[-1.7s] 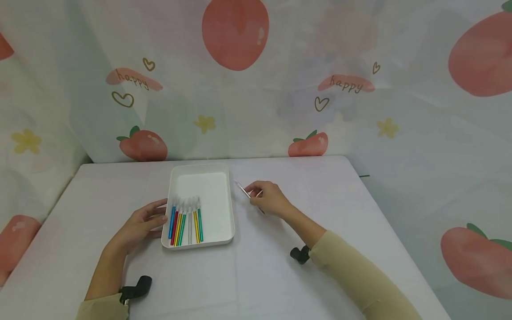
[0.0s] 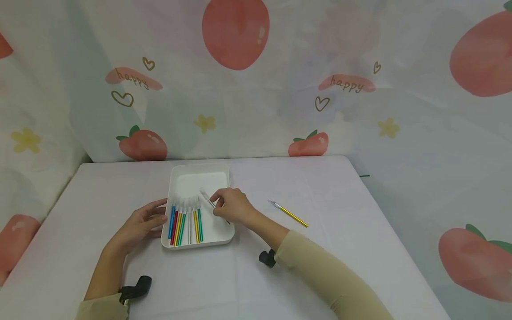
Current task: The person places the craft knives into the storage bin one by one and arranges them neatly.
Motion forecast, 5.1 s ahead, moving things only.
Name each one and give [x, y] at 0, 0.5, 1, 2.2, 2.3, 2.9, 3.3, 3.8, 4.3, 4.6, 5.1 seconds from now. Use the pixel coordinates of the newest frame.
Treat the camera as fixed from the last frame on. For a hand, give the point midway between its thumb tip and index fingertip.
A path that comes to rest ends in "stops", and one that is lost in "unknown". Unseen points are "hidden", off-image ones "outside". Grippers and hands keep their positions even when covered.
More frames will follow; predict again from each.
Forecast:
silver craft knife: [214, 206] [211, 213] [209, 218] stops
right hand: [224, 207] [218, 212] [216, 214] [228, 202] [233, 200] [258, 194] [274, 192] [294, 198] [294, 207] stops

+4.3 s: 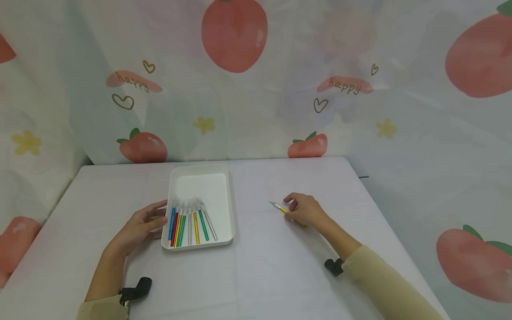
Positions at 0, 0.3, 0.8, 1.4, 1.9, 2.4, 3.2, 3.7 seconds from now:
gold craft knife: [288, 214] [288, 215] [288, 215] [273, 211] [248, 209] [228, 206] [216, 209] hidden
right hand: [294, 208] [294, 210] [293, 211] [278, 206] [252, 202] [234, 201] [222, 204] unknown

